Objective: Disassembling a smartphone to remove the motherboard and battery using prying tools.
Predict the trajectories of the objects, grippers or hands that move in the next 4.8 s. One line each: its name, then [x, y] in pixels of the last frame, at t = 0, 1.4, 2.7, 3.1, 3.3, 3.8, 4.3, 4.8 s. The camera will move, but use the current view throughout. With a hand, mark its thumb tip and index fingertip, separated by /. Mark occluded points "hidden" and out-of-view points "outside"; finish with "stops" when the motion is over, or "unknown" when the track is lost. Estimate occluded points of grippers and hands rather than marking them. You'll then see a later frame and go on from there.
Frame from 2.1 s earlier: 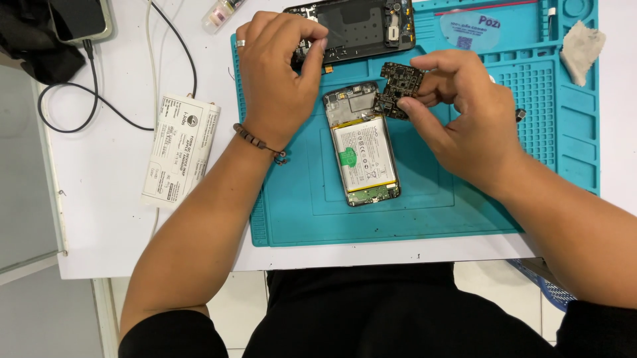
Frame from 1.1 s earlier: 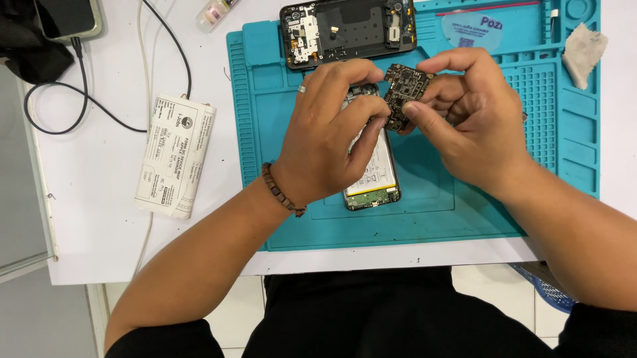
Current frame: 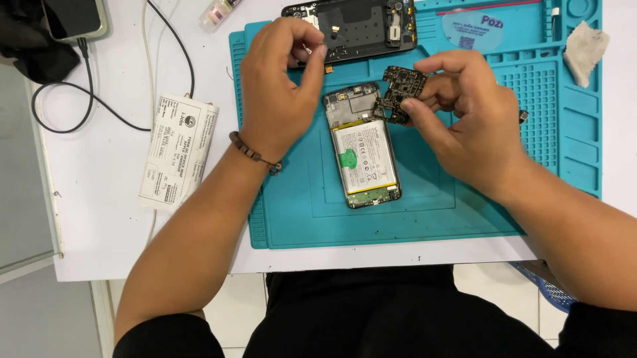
phone motherboard: [402, 94] [400, 91] [387, 100] [397, 118] [396, 123] [399, 117] [425, 79] [440, 48]
left hand: [319, 48]/[321, 45] [371, 99]/[382, 81] [369, 105]/[365, 75] [373, 118]/[375, 111] [371, 124]/[378, 116] [374, 108]/[376, 97] [393, 147]/[369, 72] [383, 164]/[365, 72]
right hand: [408, 105]/[426, 68] [423, 98]/[429, 82] [416, 115]/[419, 87] [408, 120]/[414, 110] [406, 124]/[413, 115] [404, 127]/[416, 116] [455, 70]/[447, 54] [466, 47]/[460, 28]

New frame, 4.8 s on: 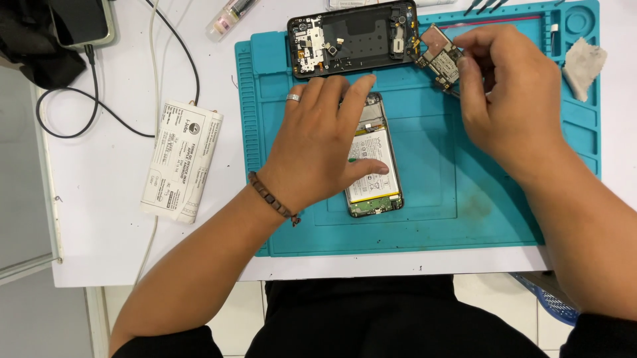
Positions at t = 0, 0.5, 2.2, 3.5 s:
phone motherboard: [441, 60] [444, 38] [383, 38] [383, 38]
phone chassis with white battery: [372, 155] [372, 155] [384, 160] [388, 165]
left hand: [386, 173]/[369, 84] [387, 168]/[371, 85] [356, 146]/[346, 99] [367, 141]/[361, 97]
right hand: [468, 61]/[462, 42] [486, 41]/[478, 36] outside outside/[633, 286]

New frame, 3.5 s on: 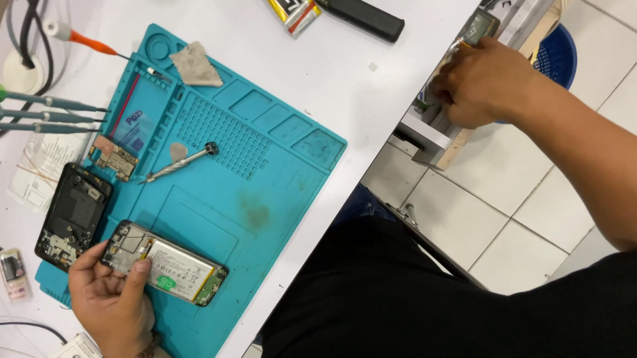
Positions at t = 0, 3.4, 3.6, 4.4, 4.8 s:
phone chassis with white battery: [165, 264] [145, 254] [141, 258] [89, 291] [83, 280]
metal tweezers: hidden hidden [258, 165] [84, 209] [69, 245]
left hand: [143, 260]/[103, 246] [148, 248]/[112, 216] [139, 250]/[103, 221] [68, 284]/[79, 256] [80, 284]/[75, 254]

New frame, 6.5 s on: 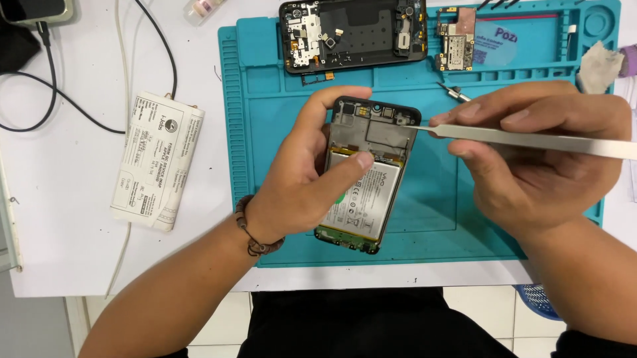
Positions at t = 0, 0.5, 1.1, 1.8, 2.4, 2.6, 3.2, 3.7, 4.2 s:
phone chassis with white battery: [367, 175] [361, 181] [360, 180] [353, 185] [347, 188] [344, 191] [343, 191] stops
metal tweezers: [532, 140] [510, 164] [507, 173] [495, 207] [494, 209] [495, 216] [495, 214] [495, 216] [491, 212]
left hand: [369, 154]/[367, 97] [374, 153]/[364, 123] [373, 150]/[360, 136] [372, 156]/[351, 144] [374, 157]/[352, 149] [370, 152]/[349, 149] [370, 150]/[352, 147] stops
right hand: [457, 140]/[526, 117] [459, 157]/[494, 153] [450, 170]/[474, 157] [441, 196]/[440, 176] [438, 195]/[436, 178] [428, 192]/[425, 178] [427, 190]/[423, 178] [423, 193]/[425, 178] [421, 195]/[424, 180]

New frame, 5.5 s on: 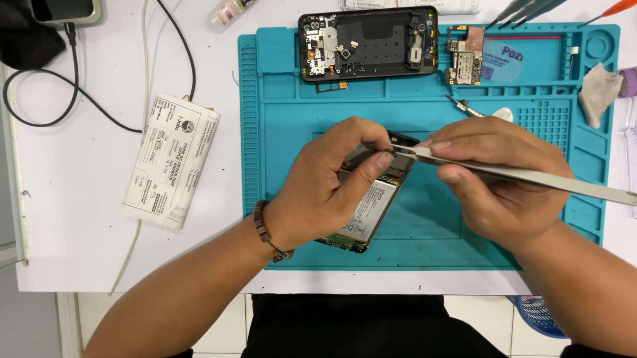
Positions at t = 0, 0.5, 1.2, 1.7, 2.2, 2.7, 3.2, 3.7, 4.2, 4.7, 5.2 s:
phone chassis with white battery: [370, 194] [372, 200] [364, 210] [363, 212] [359, 203] [364, 181] [388, 160] [355, 119] [328, 94] [405, 129] [396, 197]
metal tweezers: [518, 174] [580, 199] [434, 214] [494, 93] [387, 50] [447, 145] [461, 132] [469, 99] [393, 185] [432, 184] [432, 184]
left hand: [387, 157]/[388, 156] [390, 162]/[391, 166] [392, 167]/[395, 170] [389, 173]/[391, 169] [369, 180]/[387, 125] [356, 160]/[360, 89] [380, 164]/[368, 83] [345, 136]/[334, 77] [320, 123]/[289, 64] [309, 138]/[341, 106] [385, 203]/[398, 152]
right hand: [441, 167]/[441, 149] [536, 170]/[486, 155] [405, 170]/[407, 160] [438, 99]/[454, 111] [407, 57]/[396, 40] [419, 156]/[410, 153] [419, 151]/[409, 165] [460, 124]/[435, 117] [397, 193]/[395, 175] [487, 117]/[475, 93] [550, 83]/[532, 64]

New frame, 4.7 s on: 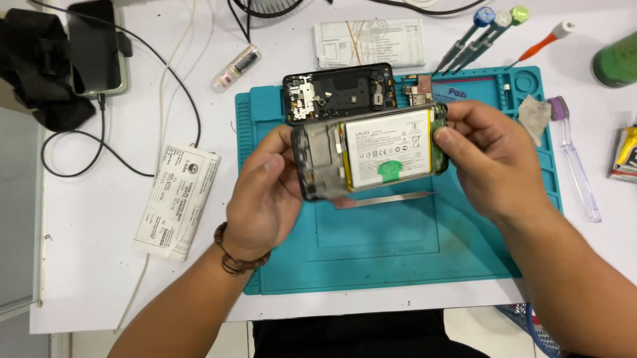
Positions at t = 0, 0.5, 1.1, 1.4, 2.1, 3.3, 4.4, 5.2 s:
phone chassis with white battery: [370, 151] [371, 208] [333, 167] [339, 174] [354, 174] [362, 178] [340, 185] [341, 187]
thin prying pick: [459, 143] [459, 143] [460, 143] [461, 142] [390, 159] [389, 162] [374, 189] [377, 185]
left hand: [291, 160]/[317, 136] [361, 213]/[371, 172] [329, 158]/[329, 129] [337, 165]/[338, 132] [355, 187]/[341, 141] [366, 203]/[353, 147] [365, 190]/[338, 153] [362, 188]/[341, 157]
right hand: [436, 138]/[425, 120] [476, 108]/[461, 96] [465, 146]/[468, 135] [470, 143]/[476, 135] [398, 162]/[403, 167] [395, 165]/[404, 176] [366, 208]/[382, 195] [377, 196]/[387, 201]

